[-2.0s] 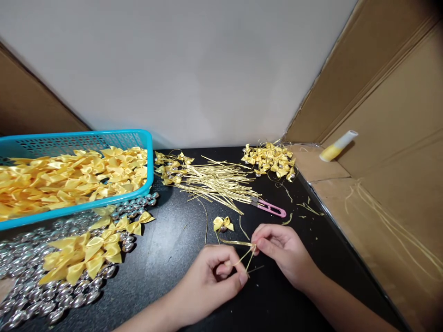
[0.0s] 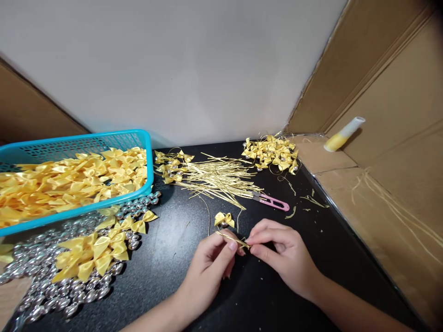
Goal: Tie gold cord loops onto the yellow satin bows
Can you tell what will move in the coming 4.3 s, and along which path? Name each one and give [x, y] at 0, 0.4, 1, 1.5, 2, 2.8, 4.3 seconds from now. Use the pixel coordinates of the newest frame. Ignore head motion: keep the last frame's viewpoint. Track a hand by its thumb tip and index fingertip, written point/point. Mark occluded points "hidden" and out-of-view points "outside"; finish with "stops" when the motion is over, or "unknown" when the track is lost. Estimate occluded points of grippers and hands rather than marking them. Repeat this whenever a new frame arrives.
gold cord: [239, 243] [239, 248] [243, 250] [242, 248] [240, 249] [238, 248] [247, 234]
left hand: [239, 241]/[243, 256] [241, 242]/[241, 267] [238, 239]/[236, 264] [235, 236]/[233, 259] [240, 244]/[240, 260] [246, 249]/[242, 258] [222, 252]/[212, 264]
right hand: [248, 247]/[244, 248] [249, 256]/[249, 260] [255, 254]/[260, 273] [256, 252]/[260, 271] [249, 252]/[251, 270] [250, 250]/[256, 267] [265, 232]/[270, 251]

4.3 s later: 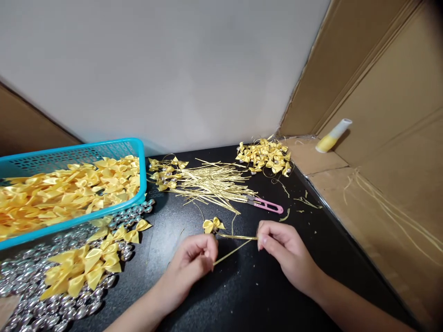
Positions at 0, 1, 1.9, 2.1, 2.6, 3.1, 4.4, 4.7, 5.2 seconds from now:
gold cord: [241, 240] [234, 250] [231, 245] [231, 246] [234, 247] [235, 249] [238, 244] stops
left hand: [216, 259]/[206, 272] [242, 246]/[240, 263] [239, 247]/[234, 262] [238, 248]/[237, 262] [239, 246]/[234, 259] [237, 251]/[235, 258] [239, 251]/[240, 257] [242, 254]/[240, 261] [239, 250]/[238, 257]
right hand: [258, 237]/[264, 256] [245, 251]/[249, 269] [243, 251]/[243, 257] [245, 246]/[244, 251] [245, 245]/[245, 248] [244, 246]/[244, 251] [244, 249]/[243, 257] [243, 250]/[244, 257] [242, 246]/[247, 253]

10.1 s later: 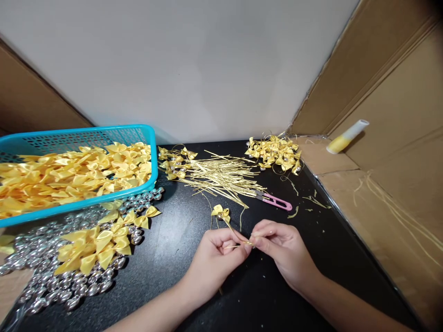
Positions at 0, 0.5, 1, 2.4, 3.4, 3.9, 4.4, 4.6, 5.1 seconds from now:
left hand: [254, 244]/[249, 256] [253, 244]/[248, 258] [255, 244]/[247, 258] [253, 235]/[247, 250] [255, 246]/[251, 255] [251, 241]/[252, 255] stops
right hand: [251, 241]/[253, 242] [250, 242]/[251, 245] [248, 246]/[247, 250] [249, 240]/[248, 243] [253, 232]/[253, 234] [254, 232]/[253, 237] [253, 233]/[254, 240] [252, 236]/[253, 243] [251, 241]/[250, 250]

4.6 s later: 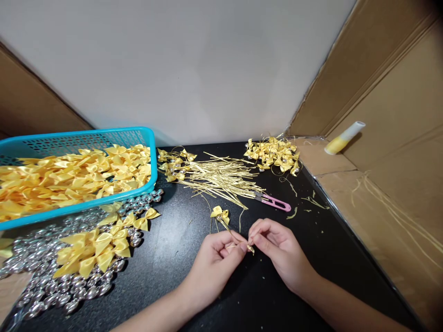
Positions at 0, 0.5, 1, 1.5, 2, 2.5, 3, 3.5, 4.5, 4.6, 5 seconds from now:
gold cord: [248, 246] [247, 245] [246, 242] [243, 238] [245, 242] [246, 242] [247, 243] [246, 246] [248, 241] [251, 235] [253, 231]
left hand: [251, 242]/[247, 260] [253, 242]/[251, 258] [249, 238]/[247, 243] [247, 234]/[243, 245] [249, 237]/[244, 246] [248, 239]/[245, 249] [249, 240]/[246, 250] [248, 242]/[246, 252] [243, 244]/[239, 258] [241, 240]/[239, 255] [239, 233]/[236, 246]
right hand: [251, 237]/[252, 244] [250, 242]/[249, 252] [256, 245]/[247, 252] [251, 243]/[246, 246] [250, 251]/[244, 259] [248, 247]/[251, 252] [254, 247]/[249, 256] [254, 246]/[253, 242] [262, 224]/[257, 232] [267, 218]/[263, 224] [277, 209]/[270, 212]

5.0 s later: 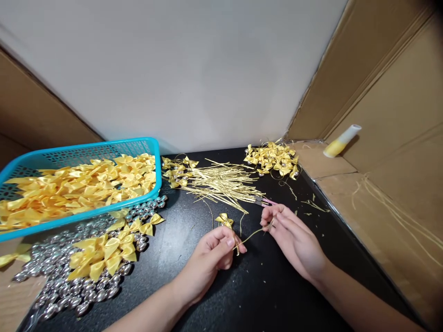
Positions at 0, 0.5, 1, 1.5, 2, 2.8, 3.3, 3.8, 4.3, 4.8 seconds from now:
yellow satin bow with bell: [224, 220] [224, 220] [224, 220] [221, 215] [208, 221] [222, 254] [221, 253] [219, 200] [219, 192] [221, 187]
gold cord: [253, 234] [241, 248] [247, 246] [259, 226] [264, 202] [277, 222] [272, 224] [259, 244] [253, 235] [252, 227]
left hand: [239, 236]/[237, 249] [240, 241]/[236, 252] [239, 240]/[235, 249] [231, 235]/[236, 235] [206, 212]/[208, 216] [231, 241]/[240, 231] [238, 288]/[246, 245] [221, 219]/[249, 139] [240, 225]/[236, 165] [239, 195]/[229, 190]
right hand: [276, 213]/[270, 216] [248, 264]/[239, 241] [256, 239]/[256, 245] [289, 207]/[297, 221] [318, 185]/[325, 200] [341, 175]/[352, 194] [296, 194]/[307, 201] [240, 188]/[224, 190] [239, 182]/[238, 201] [236, 171]/[240, 192]

